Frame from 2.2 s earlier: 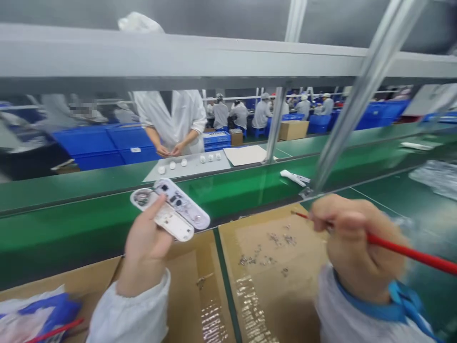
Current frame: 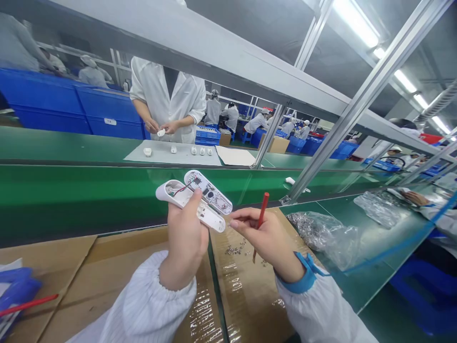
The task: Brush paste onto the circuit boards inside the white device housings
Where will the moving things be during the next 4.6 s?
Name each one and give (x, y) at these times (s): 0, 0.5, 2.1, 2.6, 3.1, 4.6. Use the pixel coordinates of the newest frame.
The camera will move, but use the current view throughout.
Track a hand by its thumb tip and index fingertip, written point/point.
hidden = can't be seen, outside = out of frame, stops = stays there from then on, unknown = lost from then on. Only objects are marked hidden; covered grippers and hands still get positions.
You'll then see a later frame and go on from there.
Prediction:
red paste brush: (261, 225) (242, 224) hidden hidden (266, 196) (244, 211)
white housing with circuit board: (196, 200) (184, 199) (203, 190) stops
white housing with circuit board: hidden outside outside (84, 155) (116, 146) (223, 207)
left hand: (201, 187)/(191, 181) (193, 190)/(174, 186) unknown
right hand: (229, 222)/(227, 219) (213, 221)/(212, 218) unknown

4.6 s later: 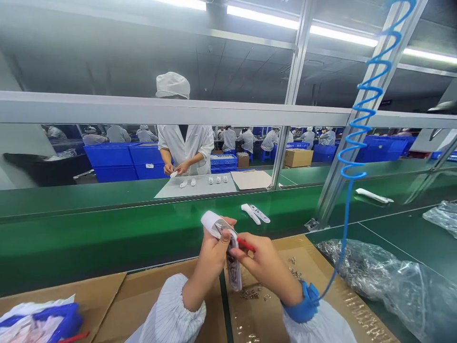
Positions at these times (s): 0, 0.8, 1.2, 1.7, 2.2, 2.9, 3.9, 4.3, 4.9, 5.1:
red paste brush: (247, 246) (358, 260) (337, 274) (339, 265) (337, 282) (309, 293) (312, 245) (287, 287) (269, 249) (250, 245)
white housing with circuit board: (224, 242) (224, 240) (220, 238) (219, 238) (217, 237) (216, 234) (200, 223) (199, 223) (200, 226) (197, 227)
left hand: (228, 228)/(228, 222) (227, 231)/(217, 224) (223, 228)/(212, 223) (224, 230)/(216, 223) (217, 221)/(208, 218) (219, 222)/(209, 220) (196, 212)/(195, 210) (195, 211)/(193, 208) (199, 215)/(195, 211) (199, 216)/(192, 215)
right hand: (235, 248)/(232, 244) (394, 252)/(366, 248) (315, 266)/(337, 262) (326, 263)/(343, 264) (326, 279)/(343, 288) (287, 282)/(305, 301) (294, 238)/(304, 255) (270, 296)/(268, 294) (246, 252)/(247, 249) (227, 238)/(226, 236)

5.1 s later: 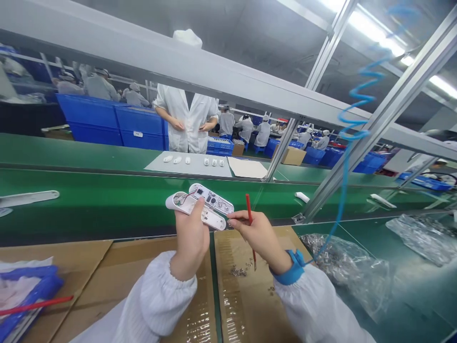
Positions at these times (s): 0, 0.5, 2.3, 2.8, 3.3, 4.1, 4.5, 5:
red paste brush: (251, 230) (243, 230) (291, 206) (285, 205) (273, 199) (272, 206) (268, 211) (388, 253)
white housing with circuit board: (201, 206) (194, 206) (286, 200) stops
white housing with circuit board: (27, 200) (27, 200) hidden hidden (212, 166) (253, 225) (245, 229) (234, 223)
right hand: (229, 221)/(226, 218) (221, 218)/(220, 217) (276, 201)/(282, 215) (273, 204)/(282, 217) (263, 202)/(263, 200) (254, 214)/(253, 214) (252, 213)/(248, 211) (376, 224)/(338, 214)

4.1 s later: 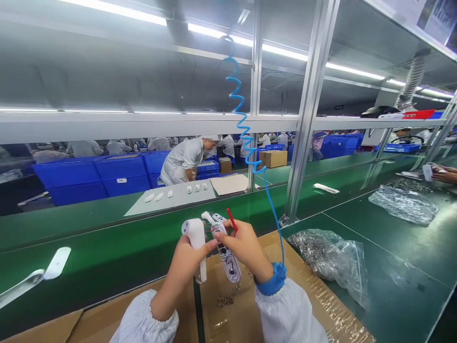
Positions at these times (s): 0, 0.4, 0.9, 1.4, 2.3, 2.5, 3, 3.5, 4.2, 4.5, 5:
red paste brush: (233, 222) (229, 228) (306, 241) (288, 251) (303, 241) (285, 260) (267, 279) (267, 249) (288, 235) (272, 271) (261, 283)
white housing with circuit board: (211, 248) (204, 254) (195, 251) (194, 253) (187, 250) (186, 251) (185, 251) (189, 253) (177, 247) (165, 241) (166, 240)
left hand: (217, 238)/(201, 223) (206, 246)/(195, 233) (199, 244)/(178, 228) (199, 250)/(183, 231) (192, 245)/(174, 228) (191, 236)/(177, 227) (191, 236)/(176, 227) (196, 238)/(182, 229) (182, 231)/(171, 223) (166, 229)/(157, 223) (166, 228)/(160, 223)
right hand: (215, 235)/(216, 235) (213, 235)/(212, 234) (294, 217)/(272, 215) (286, 238)/(285, 236) (279, 228)/(282, 232) (288, 247)/(289, 246) (240, 266)/(237, 269) (247, 237)/(249, 247) (278, 216)/(268, 228) (258, 274)/(259, 280) (259, 288)/(260, 286)

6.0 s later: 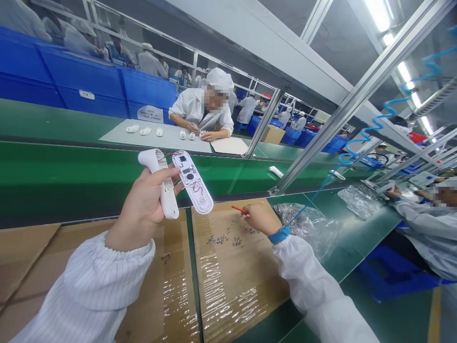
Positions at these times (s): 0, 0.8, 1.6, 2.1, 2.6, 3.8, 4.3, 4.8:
red paste brush: (243, 211) (245, 204) (217, 216) (217, 213) (229, 170) (201, 188) (332, 209) (301, 222)
white housing with circuit board: (177, 181) (176, 181) (152, 185) (165, 179) (166, 173) hidden (213, 181) (213, 181)
white housing with circuit board: (75, 183) (75, 183) (75, 183) (75, 183) (230, 176) (194, 193) (189, 202) (180, 194)
left hand: (182, 168)/(170, 160) (178, 173)/(171, 167) (167, 182)/(142, 167) (171, 174)/(152, 168) (163, 160)/(158, 164) (166, 183)/(194, 177) (198, 190)/(182, 179) (191, 188)/(169, 175)
right hand: (241, 217)/(244, 215) (221, 196)/(225, 196) (190, 206)/(194, 208) (188, 197)/(196, 199) (227, 175)/(230, 174) (194, 198)/(195, 201) (322, 187)/(295, 181) (305, 220)/(299, 217)

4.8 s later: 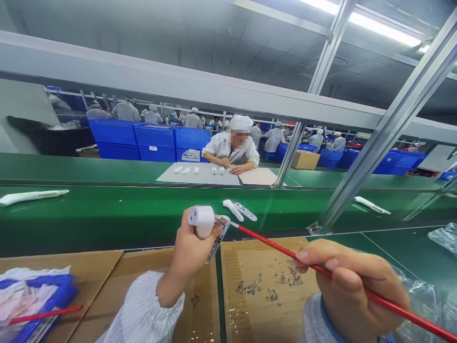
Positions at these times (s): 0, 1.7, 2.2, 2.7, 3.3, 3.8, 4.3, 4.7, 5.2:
red paste brush: (336, 275) outside outside outside outside outside outside outside outside
right hand: (341, 274)/(332, 268) outside outside unknown

